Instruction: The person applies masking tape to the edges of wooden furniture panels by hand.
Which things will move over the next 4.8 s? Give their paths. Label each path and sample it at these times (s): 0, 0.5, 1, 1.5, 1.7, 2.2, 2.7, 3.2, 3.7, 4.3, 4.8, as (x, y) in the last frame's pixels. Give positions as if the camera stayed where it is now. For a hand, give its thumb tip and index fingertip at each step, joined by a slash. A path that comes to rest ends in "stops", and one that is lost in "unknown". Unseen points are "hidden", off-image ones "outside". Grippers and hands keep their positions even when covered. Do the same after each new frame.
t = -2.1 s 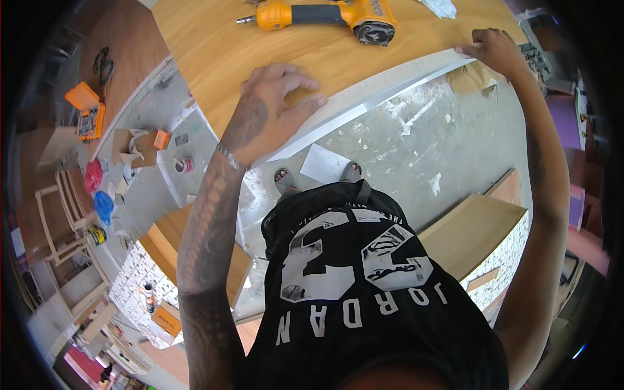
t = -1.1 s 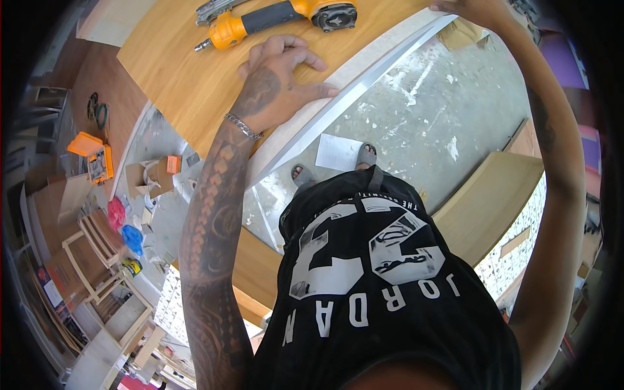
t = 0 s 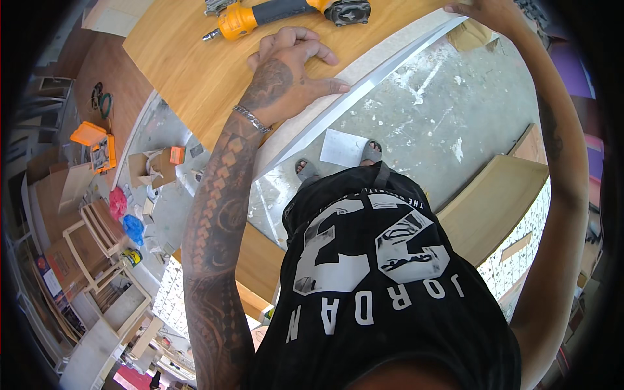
roll of masking tape: hidden hidden hidden hidden outside (470, 9) hidden hidden hidden hidden hidden
long strip of masking tape: (356, 70) (363, 70) (333, 90) (367, 57) (385, 40) (392, 45) (456, 10) (388, 60) (400, 33) (394, 42) (395, 45)
left hand: (342, 89)/(328, 59) (348, 96)/(339, 49) (226, 191)/(200, 153) (365, 141)/(318, 91) (351, 133)/(312, 87) (335, 134)/(297, 103) (326, 147)/(291, 117) (363, 107)/(343, 84) (398, 38)/(407, 50) (396, 40)/(409, 48) (393, 39)/(408, 49)
right hand: (455, 11)/(478, 7) (464, 16)/(487, 13) (455, 13)/(478, 10) (450, 11)/(467, 3) outside (464, 1)/(476, 4) unknown

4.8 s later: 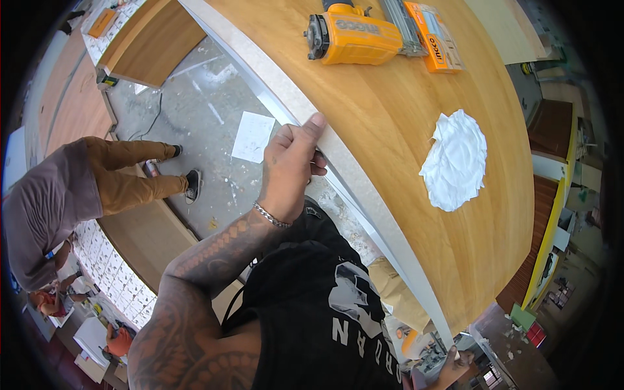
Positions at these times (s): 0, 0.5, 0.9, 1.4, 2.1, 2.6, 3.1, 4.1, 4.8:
roll of masking tape: (457, 355) (455, 353) (456, 348) (458, 345) (455, 344) (455, 339) (462, 334) (457, 335) (456, 335)
long strip of masking tape: (337, 156) (337, 157) (337, 155) (337, 155) (329, 152) (334, 156) (360, 178) (361, 181) (365, 187)
left hand: (315, 114)/(312, 142) (312, 112)/(310, 140) (313, 114)/(310, 141) (313, 114)/(310, 141) (286, 84)/(289, 108) outside/(210, 15) (317, 135)/(324, 165) (386, 209)/(371, 222) (367, 171)/(352, 192)
right hand: (453, 346)/(454, 350) (450, 345)/(452, 350) (451, 339)/(452, 345) (452, 336)/(454, 342) (451, 337)/(452, 340) (450, 332)/(453, 333) (456, 325)/(459, 330) (453, 327)/(456, 330) (451, 327)/(455, 329)

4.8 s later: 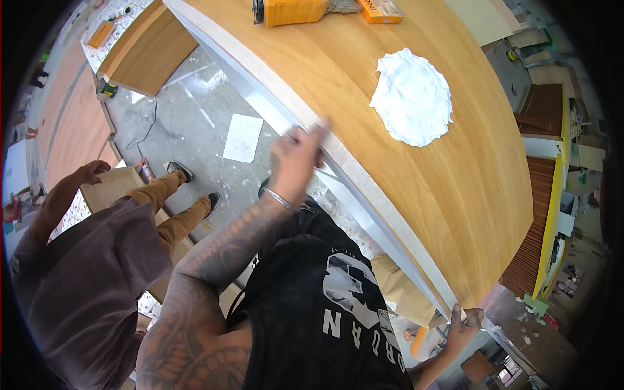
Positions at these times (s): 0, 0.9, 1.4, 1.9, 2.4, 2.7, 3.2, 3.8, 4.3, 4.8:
roll of masking tape: (463, 315) (465, 303) (476, 347) (478, 349) (471, 354) (471, 350) (472, 348) (468, 347) (471, 342) (468, 337)
long strip of masking tape: (330, 144) (358, 172) (363, 182) (351, 175) (348, 179) (346, 179) (346, 179) (355, 191) (348, 192) (415, 257)
left hand: (320, 117)/(311, 141) (326, 117)/(310, 134) (324, 121)/(312, 136) (384, 204)/(368, 216) (386, 203)/(368, 214) (385, 202)/(366, 214) (384, 200)/(368, 212) (295, 101)/(293, 121) (306, 155)/(332, 181) (416, 248)/(403, 253)
right hand: (456, 306)/(461, 307) (463, 296)/(465, 301) (475, 337)/(474, 342) (479, 340)/(475, 347) (471, 344)/(467, 351) (469, 340)/(466, 344) (471, 337)/(467, 343) (467, 339)/(465, 343) (470, 335)/(468, 338) (465, 334)/(468, 333)

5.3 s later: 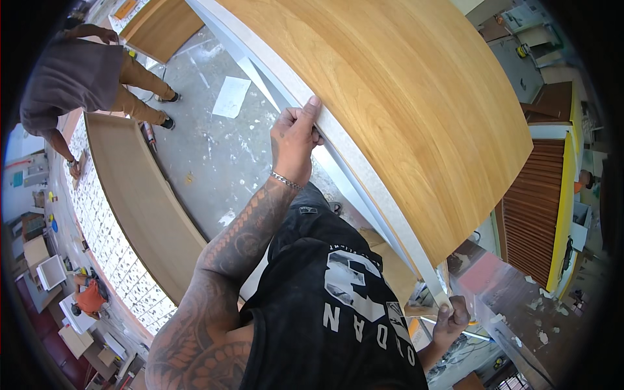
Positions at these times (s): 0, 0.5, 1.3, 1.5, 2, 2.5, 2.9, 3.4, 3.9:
roll of masking tape: (449, 308) (448, 307) (446, 302) (445, 302) (449, 303) (442, 306) stops
long strip of masking tape: (330, 127) (330, 127) (322, 115) (327, 117) (334, 128) (337, 137) (336, 136) (335, 138) (336, 143)
left hand: (313, 96)/(309, 117) (312, 95)/(311, 114) (231, 8)/(236, 20) (291, 59)/(284, 76) (366, 161)/(352, 177) (365, 160)/(351, 176) (365, 160)/(350, 176) (269, 55)/(272, 68) (371, 187)/(354, 197)
right hand: (444, 302)/(447, 302) (441, 302)/(446, 302) (439, 298)/(446, 296) (438, 297)/(446, 295) (440, 296)/(448, 295) (431, 302)/(443, 299) stops

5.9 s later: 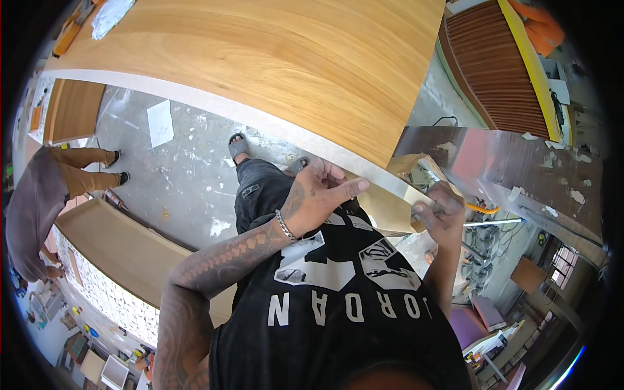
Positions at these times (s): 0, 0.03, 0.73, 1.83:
roll of masking tape: (422, 207) (422, 207) (418, 200) (389, 180)
long strip of masking tape: (239, 111) (239, 111) (243, 116) (253, 113)
left hand: (365, 181)/(341, 181) (364, 180)/(341, 180) (371, 169)/(354, 187) (151, 67)/(166, 89)
right hand: (413, 204)/(428, 198) (413, 204)/(427, 198) (407, 198)/(416, 193) (386, 183)/(388, 174)

